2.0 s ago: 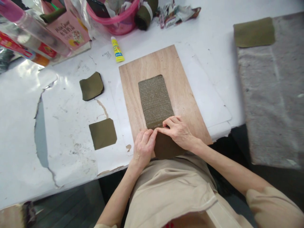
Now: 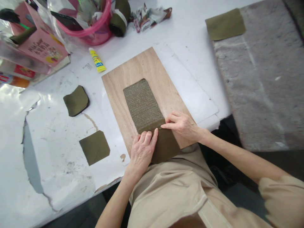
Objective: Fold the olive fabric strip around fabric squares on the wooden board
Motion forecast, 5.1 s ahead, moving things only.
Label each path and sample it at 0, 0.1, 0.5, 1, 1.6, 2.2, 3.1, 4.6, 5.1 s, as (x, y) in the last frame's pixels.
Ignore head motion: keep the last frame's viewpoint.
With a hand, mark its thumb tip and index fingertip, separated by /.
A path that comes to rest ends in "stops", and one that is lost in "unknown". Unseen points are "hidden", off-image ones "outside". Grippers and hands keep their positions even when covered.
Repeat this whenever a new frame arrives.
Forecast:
olive fabric square: hidden hidden hidden hidden hidden hidden (163, 150) (151, 150) (115, 157)
left hand: (150, 142)/(157, 130) (151, 141)/(157, 129) (153, 140)/(160, 128) (154, 139)/(163, 126) (153, 139)/(161, 128) (141, 142)/(143, 139) (151, 138)/(153, 131) (142, 138)/(137, 138) (94, 153)/(104, 149)
right hand: (168, 126)/(162, 126) (168, 126)/(163, 127) (169, 126)/(164, 127) (171, 126)/(167, 126) (172, 126)/(164, 125) (164, 130)/(163, 128) (162, 132)/(163, 133) (162, 133)/(164, 134) (161, 134)/(162, 131)

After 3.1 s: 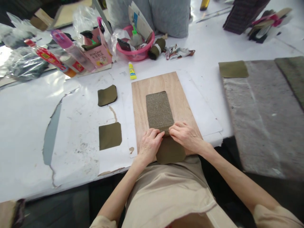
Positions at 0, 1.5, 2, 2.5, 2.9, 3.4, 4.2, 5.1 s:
olive fabric square: (170, 150) (160, 148) (135, 142) (112, 134) (113, 134) (112, 134) (111, 134) (109, 135)
left hand: (162, 138)/(164, 133) (154, 137)/(149, 136) (119, 134)/(124, 135) (100, 137)/(101, 137) (100, 138)/(99, 134) (100, 136)/(98, 132) (114, 136)/(103, 129) (164, 146)/(160, 138)
right hand: (172, 135)/(172, 136) (172, 136)/(173, 138) (172, 137)/(171, 135) (171, 136)/(172, 135) (171, 136)/(172, 135) (171, 136)/(171, 135) (173, 134)/(173, 135) (166, 133)/(164, 131)

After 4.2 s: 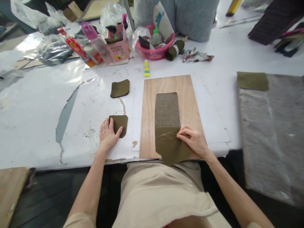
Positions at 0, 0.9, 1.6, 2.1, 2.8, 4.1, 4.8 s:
left hand: (121, 127)/(112, 119) (168, 146)/(164, 138) (165, 138)/(166, 138) (163, 137)/(164, 138) (159, 138)/(162, 137) (158, 140)/(163, 138) (154, 141)/(160, 138)
right hand: (179, 136)/(178, 137) (172, 134)/(170, 132) (173, 138)/(171, 132) (172, 140)/(171, 136) (175, 139)/(169, 138) (175, 139)/(167, 137) (175, 139)/(167, 137)

